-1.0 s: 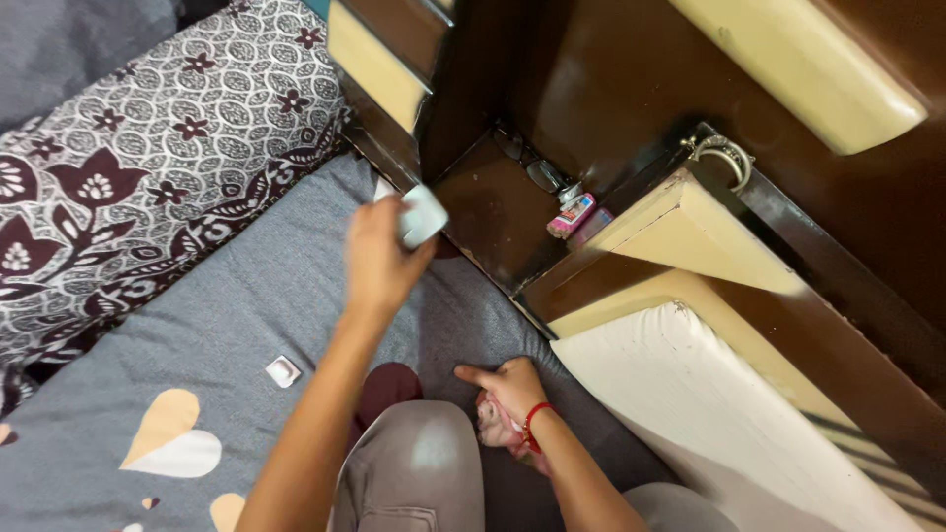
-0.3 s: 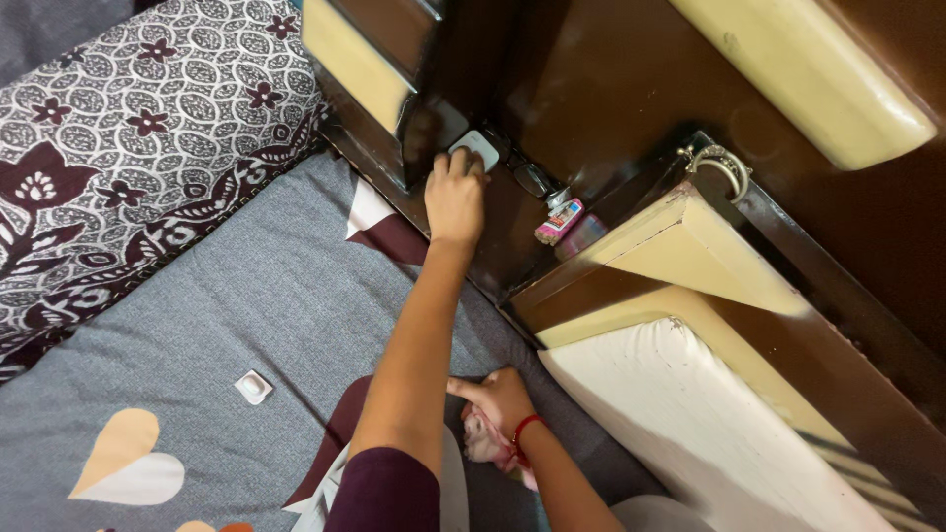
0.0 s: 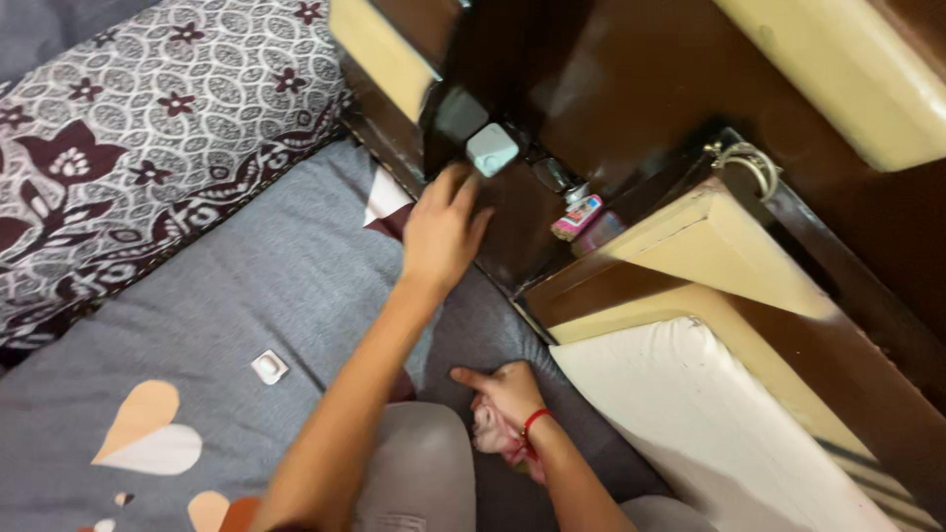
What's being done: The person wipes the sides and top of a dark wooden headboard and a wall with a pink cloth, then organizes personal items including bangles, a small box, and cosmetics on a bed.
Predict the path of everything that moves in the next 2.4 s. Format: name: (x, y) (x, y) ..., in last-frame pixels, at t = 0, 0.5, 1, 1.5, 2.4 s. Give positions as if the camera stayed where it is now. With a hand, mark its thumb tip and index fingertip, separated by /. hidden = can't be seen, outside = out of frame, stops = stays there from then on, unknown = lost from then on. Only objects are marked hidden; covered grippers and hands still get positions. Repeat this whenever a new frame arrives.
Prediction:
small silver pill blister pack: (269, 366) (287, 354) hidden hidden hidden
pink and white cloth: (498, 430) (501, 436) (496, 432) (500, 435) outside
left hand: (487, 215)/(474, 177) (284, 374)/(278, 335) (548, 198)/(575, 177) (551, 209)/(572, 170) outside/(560, 503)
right hand: (456, 375)/(478, 401) (460, 377)/(482, 403) (459, 375)/(480, 402) (462, 375)/(485, 403) outside/(610, 494)

